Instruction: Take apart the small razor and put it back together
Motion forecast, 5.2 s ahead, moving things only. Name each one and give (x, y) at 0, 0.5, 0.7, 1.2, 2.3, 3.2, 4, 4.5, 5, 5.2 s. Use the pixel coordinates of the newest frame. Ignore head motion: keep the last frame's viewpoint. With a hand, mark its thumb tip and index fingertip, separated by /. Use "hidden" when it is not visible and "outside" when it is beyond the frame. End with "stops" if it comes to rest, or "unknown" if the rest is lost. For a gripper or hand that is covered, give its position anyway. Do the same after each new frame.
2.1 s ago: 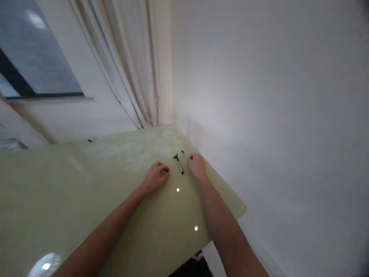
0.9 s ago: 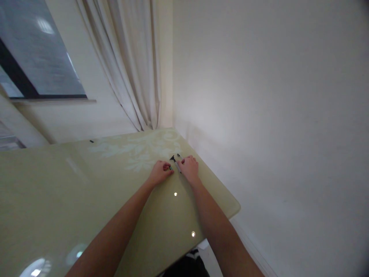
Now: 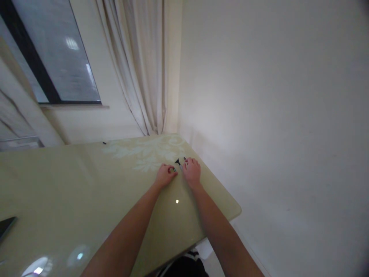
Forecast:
silver and black razor handle: (180, 167) (180, 166) (180, 166) (176, 164) (147, 183) (145, 183) (147, 187) (148, 184) (150, 182) (149, 185)
black razor head: (177, 161) (177, 160) (177, 161) (171, 162) (139, 183) (139, 183) (137, 188) (126, 182) (130, 185) (138, 186)
small green razor cartridge: (174, 170) (171, 169) (169, 172) (123, 181) (118, 183) stops
left hand: (176, 172)/(174, 168) (174, 171)/(171, 168) (172, 173)/(168, 169) (125, 179)/(123, 177) (140, 186)/(142, 176) (138, 186)/(140, 177) (137, 191)/(139, 182) (131, 184)/(126, 177) (133, 188)/(129, 178) (142, 191)/(138, 180)
right hand: (186, 163)/(185, 162) (180, 168)/(181, 166) (181, 168)/(182, 166) (179, 167)/(178, 163) (143, 186)/(148, 181) (141, 187)/(147, 184) (141, 190)/(148, 192) (143, 187)/(150, 190) (145, 184)/(149, 187) (144, 188)/(148, 191)

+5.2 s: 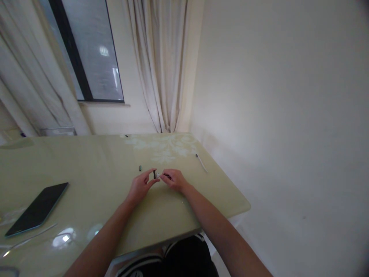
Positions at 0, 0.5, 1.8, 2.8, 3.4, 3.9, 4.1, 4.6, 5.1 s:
right hand: (160, 177)/(163, 180) (159, 177)/(162, 180) (159, 177)/(158, 178) (158, 177)/(159, 179) (158, 176)/(157, 178) (157, 180)/(157, 187) (157, 181)/(158, 187) (159, 178)/(160, 186) (160, 177)/(157, 183)

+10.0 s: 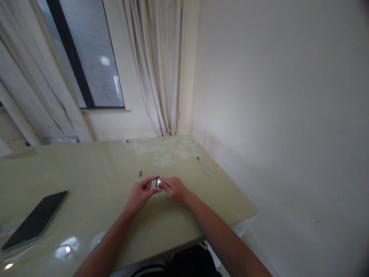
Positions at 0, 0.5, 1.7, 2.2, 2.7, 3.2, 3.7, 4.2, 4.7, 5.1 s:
silver and black razor handle: (163, 182) (163, 180) (165, 182) (165, 181) (163, 181) (163, 170) (164, 176) stops
black razor head: (157, 182) (157, 182) (157, 183) (158, 182) (158, 181) (156, 171) (157, 177) stops
left hand: (162, 187)/(159, 177) (161, 186)/(159, 176) (162, 188)/(160, 177) (161, 187)/(161, 177) (161, 187)/(161, 176) (159, 176)/(159, 166) (160, 182)/(160, 171) stops
right hand: (159, 184)/(161, 190) (159, 183)/(159, 189) (160, 183)/(160, 189) (161, 183)/(161, 189) (163, 180)/(165, 190) (164, 169)/(163, 180) (161, 176)/(158, 183) (161, 178)/(162, 186) stops

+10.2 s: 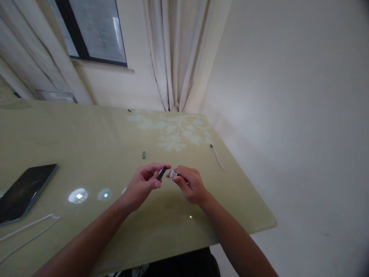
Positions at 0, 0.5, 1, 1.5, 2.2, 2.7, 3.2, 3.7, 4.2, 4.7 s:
silver and black razor handle: (179, 176) (178, 177) (174, 177) (174, 176) (174, 176) (173, 176) (174, 174) (174, 176) (171, 175) (172, 179)
right hand: (173, 178)/(169, 181) (172, 179)/(168, 181) (169, 179)/(167, 180) (168, 180)/(168, 183) (168, 179)/(168, 183) (167, 178)/(171, 186) (167, 176)/(168, 181) (167, 178)/(168, 184) (172, 176)/(172, 187) (173, 180)/(174, 191)

